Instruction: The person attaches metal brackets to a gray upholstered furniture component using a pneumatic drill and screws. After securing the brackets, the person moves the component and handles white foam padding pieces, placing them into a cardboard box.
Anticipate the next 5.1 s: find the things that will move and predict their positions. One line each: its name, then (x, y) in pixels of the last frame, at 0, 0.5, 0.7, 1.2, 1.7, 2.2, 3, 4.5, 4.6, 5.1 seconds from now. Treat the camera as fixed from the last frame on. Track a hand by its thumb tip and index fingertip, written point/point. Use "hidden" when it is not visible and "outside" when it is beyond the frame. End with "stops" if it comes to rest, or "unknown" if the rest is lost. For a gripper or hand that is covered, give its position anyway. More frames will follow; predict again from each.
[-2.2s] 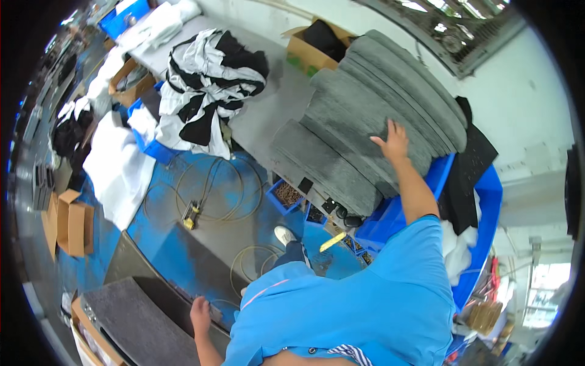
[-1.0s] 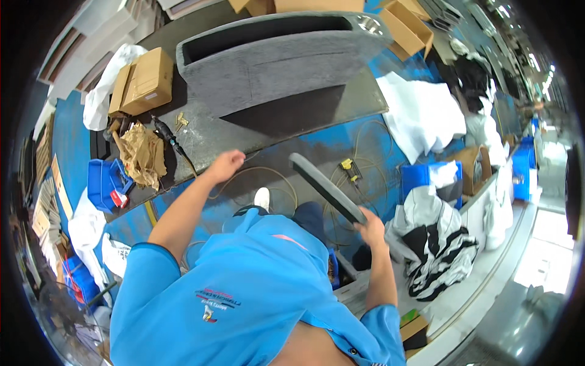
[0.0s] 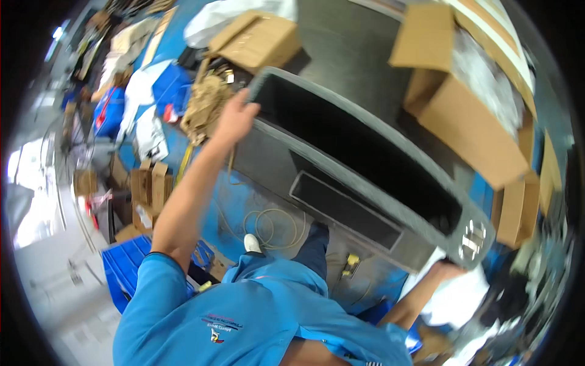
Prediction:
black pneumatic screwdriver: (241, 111) (241, 111) (241, 111) (252, 102) (250, 115) (244, 228) (257, 297) (270, 212) (273, 218) (291, 239)
brass hinge: hidden hidden hidden hidden hidden hidden hidden (273, 162) (290, 174) (344, 208)
left hand: (255, 105)/(257, 94) (249, 137)/(265, 141) (237, 158)/(241, 157) (187, 128)/(190, 130) (205, 141)/(211, 136) (221, 128)/(223, 125) (185, 239)/(190, 242) (279, 161)/(285, 161) (295, 173)/(302, 173) (354, 205)/(355, 200)
right hand: (474, 259)/(476, 245) (445, 258)/(438, 253) (335, 235)/(332, 240) (258, 111)/(270, 111) (252, 125)/(262, 124) (254, 234)/(248, 239) (258, 300)/(248, 296) (276, 219)/(276, 215) (278, 224)/(276, 219) (293, 246)/(288, 235)

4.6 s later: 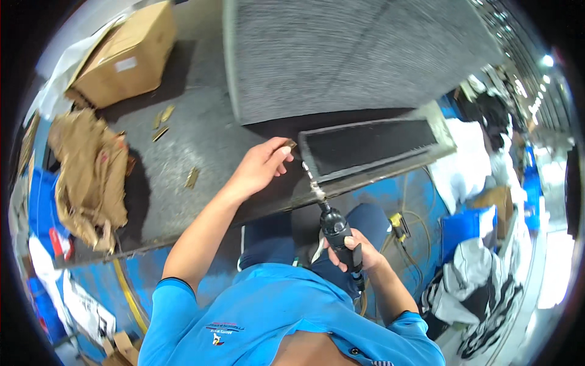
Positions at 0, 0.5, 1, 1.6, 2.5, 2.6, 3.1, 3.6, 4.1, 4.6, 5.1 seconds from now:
black pneumatic screwdriver: (338, 233) (396, 229) (376, 223) (328, 224) (321, 244) (322, 244) (327, 242) (329, 244) (331, 247) (325, 242) (318, 248)
crumpled brown paper bag: (89, 176) (89, 176) (89, 176) (89, 176) (98, 175) (96, 173) (101, 170) stops
brass hinge: (290, 145) (374, 142) stops
brass hinge: (192, 178) (192, 178) (192, 178) (188, 174) (207, 173) stops
left hand: (287, 149)/(292, 147) (375, 135)/(367, 134) (254, 148)/(248, 144) (187, 178)/(184, 178) (89, 154)/(90, 150) (76, 144)/(76, 143) (90, 133)/(86, 141) (97, 115)/(94, 113) (88, 125)/(83, 123) (84, 130)/(79, 127) (82, 128)/(75, 125)
right hand: (346, 240)/(327, 245) (383, 248)/(353, 250) (384, 247)/(352, 251) (354, 230)/(333, 240) (345, 227)/(328, 239) (344, 228)/(328, 239) (344, 233)/(328, 242) (341, 234)/(327, 242) (344, 237)/(330, 244) (335, 240)/(324, 246) (333, 238)/(323, 246)

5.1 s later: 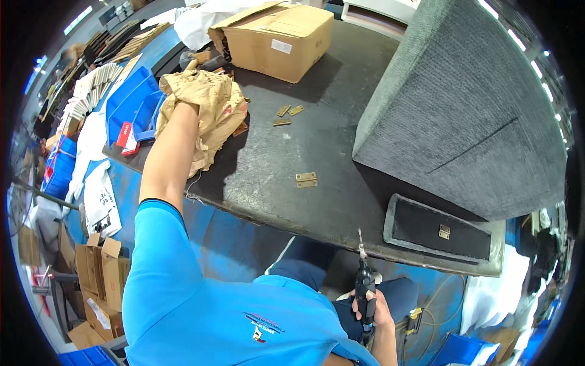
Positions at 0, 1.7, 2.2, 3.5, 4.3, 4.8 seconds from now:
black pneumatic screwdriver: (365, 289) (385, 365) (423, 339) (442, 326) (490, 266) (470, 278)
crumpled brown paper bag: (207, 112) (237, 128) stops
brass hinge: (444, 232) (444, 232) (444, 232) (444, 232) (434, 226) (452, 252)
left hand: (210, 69)/(205, 62) (395, 258)/(405, 269) (431, 290)/(430, 296) (447, 280)/(442, 284) (429, 233)/(429, 220) (445, 256)/(446, 248)
right hand: (367, 292)/(353, 294) outside (423, 346)/(415, 341) (437, 336)/(440, 328) (497, 266)/(486, 257) (479, 277)/(465, 270)

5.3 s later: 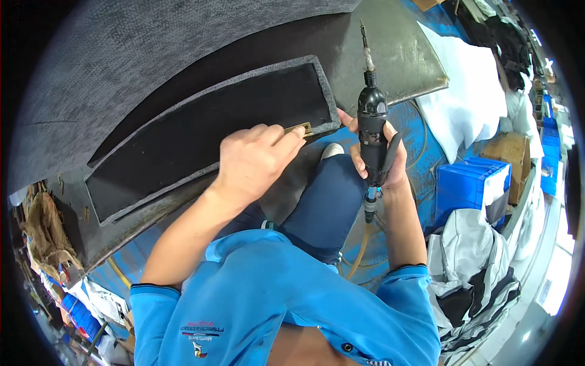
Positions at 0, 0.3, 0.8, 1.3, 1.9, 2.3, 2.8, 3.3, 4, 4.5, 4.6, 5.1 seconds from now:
black pneumatic screwdriver: (372, 128) (389, 138) (447, 191) (420, 166) (408, 157) (386, 147) (353, 146) (392, 154) (410, 216) (405, 220) (403, 221) (408, 221)
left hand: (295, 144)/(299, 133) (292, 146)/(295, 138) (297, 145)/(300, 136) (301, 143)/(302, 136) (302, 144)/(304, 136) (300, 144)/(303, 134) (301, 145)/(303, 137) (300, 142)/(300, 134) (292, 181)/(297, 193) (293, 166)/(305, 172) (295, 166)/(306, 170) (303, 159)/(315, 167)
right hand: (392, 122)/(350, 126) (402, 139)/(368, 131) (435, 239)/(445, 166) (427, 227)/(436, 144) (415, 217)/(423, 136) (412, 200)/(398, 117) (391, 200)/(372, 113) (395, 224)/(411, 138) (402, 272)/(413, 196) (398, 273)/(409, 193) (397, 274)/(408, 193) (398, 277)/(418, 186)

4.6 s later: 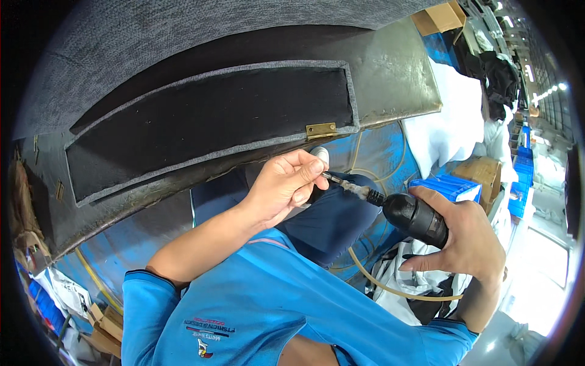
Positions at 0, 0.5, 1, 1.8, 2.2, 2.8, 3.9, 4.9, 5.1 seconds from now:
gray-edged black lid panel: (215, 124) (215, 124) (215, 124) (215, 124) (196, 124) (192, 126) (190, 115) stops
black pneumatic screwdriver: (414, 219) (420, 219) (411, 174) (383, 145) (364, 143) (401, 157) (340, 156) (172, 260) (173, 266)
left hand: (315, 161)/(323, 167) (325, 156)/(332, 165) (325, 129)/(343, 130) (268, 91)/(271, 82) (253, 83)/(255, 72) (241, 72)/(243, 69) (195, 136)/(213, 146) (91, 208)/(104, 212) (103, 206)/(112, 208)
right hand: (407, 264)/(419, 196) (410, 267)/(429, 190) (409, 230)/(426, 146) (409, 205)/(409, 125) (397, 196)/(384, 118) (392, 234)/(429, 151) (351, 210)/(325, 139) (184, 313)/(173, 229) (183, 313)/(173, 235)

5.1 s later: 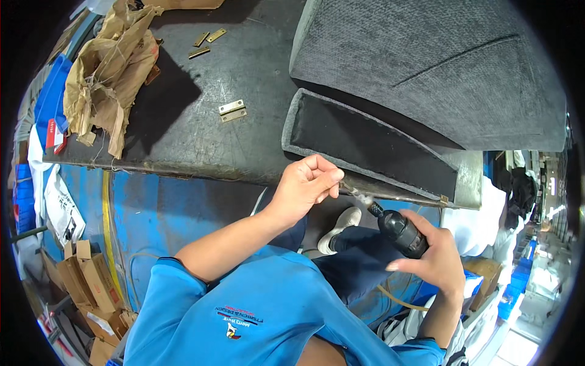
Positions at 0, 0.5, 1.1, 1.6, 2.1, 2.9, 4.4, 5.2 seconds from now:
gray-edged black lid panel: (370, 145) (370, 145) (370, 145) (370, 145) (370, 145) (370, 145) (364, 139) (354, 132)
black pneumatic screwdriver: (402, 233) (406, 222) (411, 228) (413, 222) (409, 219) (406, 224) (402, 185) (357, 170)
brass hinge: (232, 111) (232, 111) (240, 120) (314, 153) (318, 152) stops
left hand: (336, 169)/(335, 175) (268, 134)/(274, 132) (237, 124)/(230, 114) (299, 165)/(317, 151) (299, 170)/(324, 151) (305, 164)/(322, 154) (311, 164)/(324, 153) (305, 165)/(323, 152)
right hand: (389, 270)/(403, 216) (393, 252)/(405, 201) (400, 251)/(410, 212) (405, 246)/(412, 208) (403, 245)/(408, 206) (395, 261)/(407, 208) (404, 233)/(414, 164) (387, 201)/(370, 138)

